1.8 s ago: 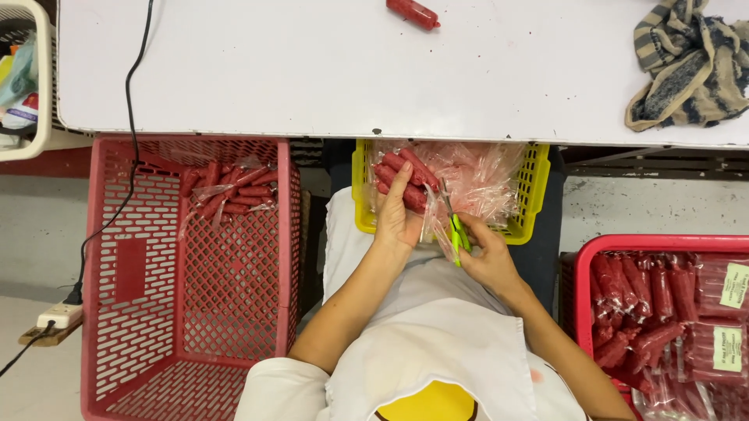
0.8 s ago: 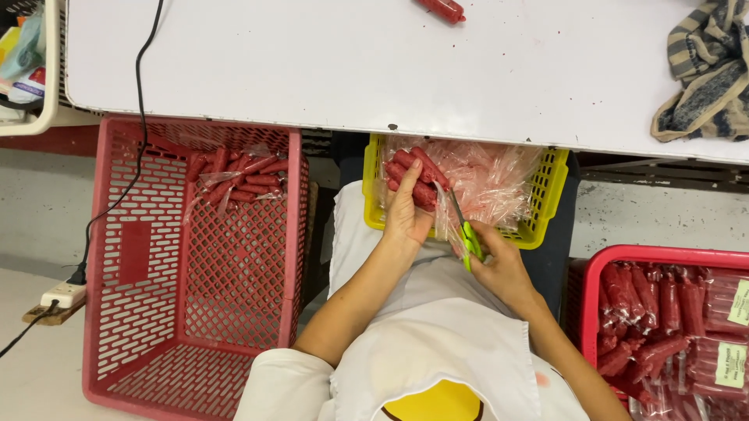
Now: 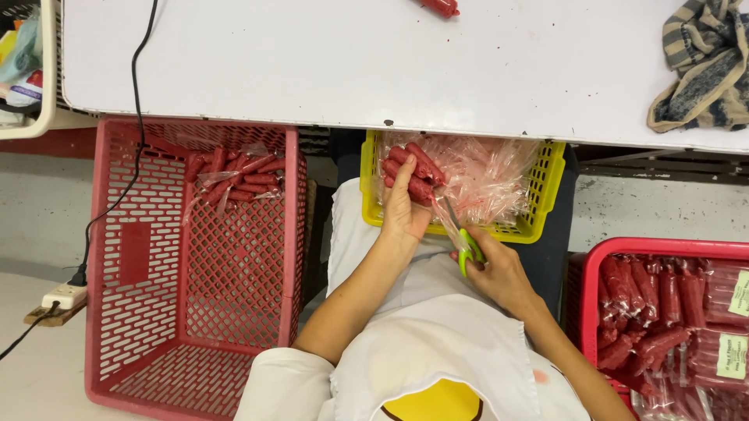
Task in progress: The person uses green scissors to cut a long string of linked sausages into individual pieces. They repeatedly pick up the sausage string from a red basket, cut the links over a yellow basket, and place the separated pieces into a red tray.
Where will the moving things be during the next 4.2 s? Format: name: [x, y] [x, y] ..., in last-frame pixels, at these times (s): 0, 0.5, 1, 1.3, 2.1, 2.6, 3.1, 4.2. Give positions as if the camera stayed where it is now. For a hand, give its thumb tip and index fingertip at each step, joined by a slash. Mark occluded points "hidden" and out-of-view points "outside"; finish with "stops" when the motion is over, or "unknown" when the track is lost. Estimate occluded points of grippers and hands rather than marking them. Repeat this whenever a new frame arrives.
green-handled scissors: [461, 237] [457, 240] [463, 240] [520, 240] [710, 306] [426, 92] [391, 64] [395, 65]
bunch of red sausages: [412, 174] [417, 176] [413, 172] [452, 185] hidden hidden hidden hidden
left hand: [416, 157]/[410, 158] [421, 159]/[417, 160] [420, 159]/[410, 158] [475, 184]/[453, 164] [353, 155]/[355, 145] [258, 187]/[259, 187] [248, 173]/[250, 185] [244, 165]/[247, 189]
right hand: [462, 258]/[463, 226] [449, 262]/[451, 236] [455, 261]/[453, 240] [503, 248]/[514, 217] [680, 297]/[714, 269] [419, 112]/[421, 76] [382, 83]/[387, 62] [394, 88]/[389, 61]

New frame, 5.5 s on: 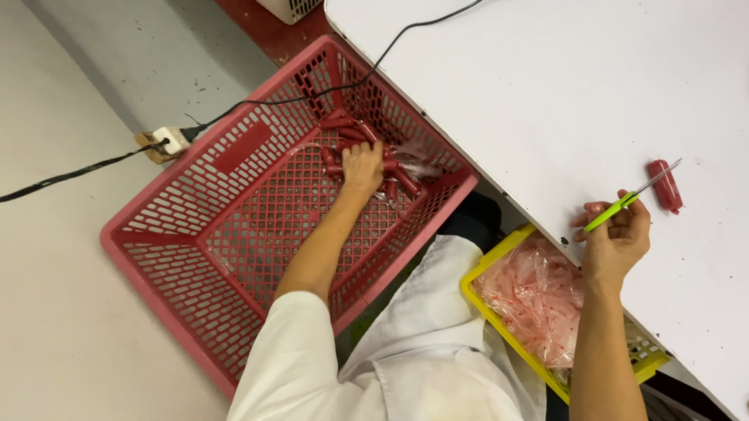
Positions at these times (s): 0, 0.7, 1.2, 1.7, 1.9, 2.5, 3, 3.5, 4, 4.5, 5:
green-handled scissors: [623, 203] [554, 349] [543, 380] [545, 364] [546, 363] [541, 373] [545, 372] [539, 366] [539, 370] [549, 367] [538, 379]
bunch of red sausages: [365, 160] [530, 289] [557, 330] [535, 317] [531, 315] [545, 331] [540, 323] [530, 324] [535, 327] [538, 331] [555, 349]
left hand: [371, 170]/[375, 150] [532, 315]/[540, 282] [551, 351]/[558, 326] [527, 339]/[541, 316] [522, 340]/[538, 318] [530, 355]/[542, 337] [525, 352]/[545, 323] [514, 343]/[535, 324] [518, 345]/[530, 330] [523, 353]/[536, 336] [546, 368]/[541, 351]
right hand: [600, 210]/[619, 197] [542, 369]/[557, 338] [529, 395]/[542, 371] [532, 375]/[548, 351] [532, 375]/[545, 351] [527, 387]/[541, 365] [529, 386]/[542, 365] [524, 379]/[537, 356] [526, 381]/[536, 361] [536, 382]/[553, 358] [527, 387]/[540, 367]

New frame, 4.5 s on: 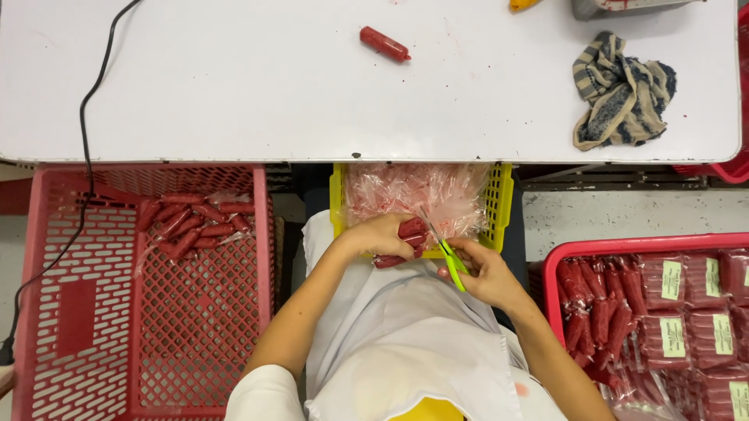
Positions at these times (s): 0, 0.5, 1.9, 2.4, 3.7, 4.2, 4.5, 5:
green-handled scissors: [446, 251] [456, 263] [648, 403] [633, 358] [624, 302] [425, 194] [423, 189] [420, 186]
bunch of red sausages: [406, 239] [403, 251] [628, 376] [616, 347] stops
left hand: [416, 262]/[424, 235] [422, 265]/[418, 252] [427, 210]/[434, 178] [414, 201]/[421, 171] [372, 191]/[374, 178] [410, 211]/[392, 174] [405, 209]/[389, 174] [403, 210]/[385, 173]
right hand: [444, 273]/[445, 241] [451, 278]/[453, 252] [646, 387]/[635, 353] [615, 351]/[637, 337] [610, 307]/[611, 280] [437, 200]/[422, 183] [428, 195]/[421, 182] [429, 192]/[413, 173]

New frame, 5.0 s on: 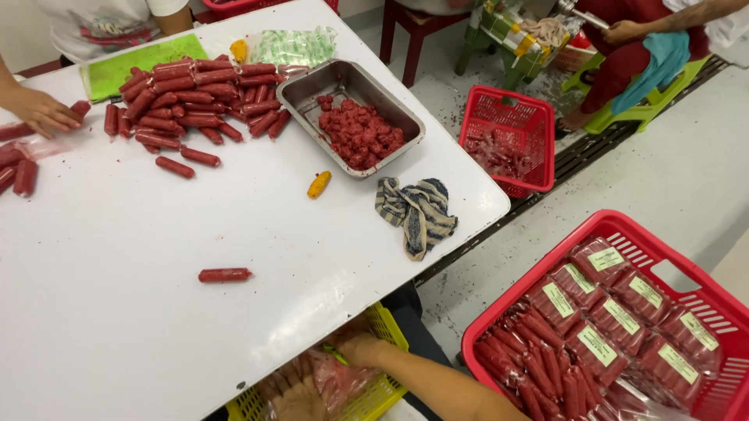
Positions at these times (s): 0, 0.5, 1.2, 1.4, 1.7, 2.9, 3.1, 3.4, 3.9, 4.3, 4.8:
green-handled scissors: [335, 353] [341, 360] [347, 349] [346, 339] [350, 351] [321, 374] [250, 311] [257, 305] [260, 306] [265, 298] [261, 304]
left hand: [335, 382]/[300, 358] [325, 393]/[298, 364] [356, 390]/[333, 350] [357, 388]/[336, 344] [350, 393]/[335, 347] outside outside outside outside outside outside
right hand: [345, 356]/[323, 345] [353, 364]/[333, 350] [364, 363]/[354, 330] [358, 357]/[353, 339] [354, 360]/[354, 333] [326, 387]/[299, 362] [261, 324]/[250, 308] [271, 319]/[256, 302] [269, 319]/[257, 301] [275, 312]/[263, 295] [272, 317]/[256, 301]

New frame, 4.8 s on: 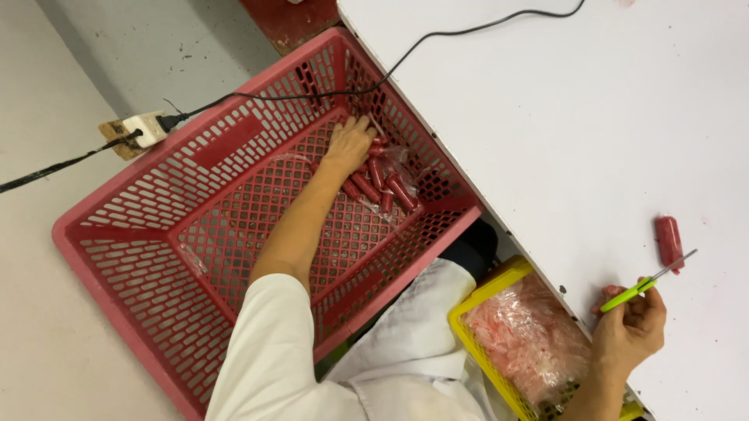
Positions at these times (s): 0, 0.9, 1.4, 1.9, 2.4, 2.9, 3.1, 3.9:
green-handled scissors: [639, 289] [642, 304] [513, 397] outside [532, 419] [543, 410] [539, 410] [535, 412]
bunch of red sausages: [356, 146] [348, 187] [499, 312] [565, 373] [547, 351] [561, 374] [559, 374] [538, 352]
left hand: [364, 155]/[373, 134] [352, 206]/[354, 183] [508, 351]/[524, 296] [566, 419]/[588, 369] [553, 386]/[573, 346] [571, 419]/[591, 375] [568, 416]/[590, 374] [547, 378]/[562, 352]
right hand: [621, 300]/[643, 284] [616, 303]/[648, 295] [499, 413]/[525, 374] outside/[543, 420] outside/[541, 399] outside/[551, 393] [523, 418]/[548, 390] outside/[535, 398]

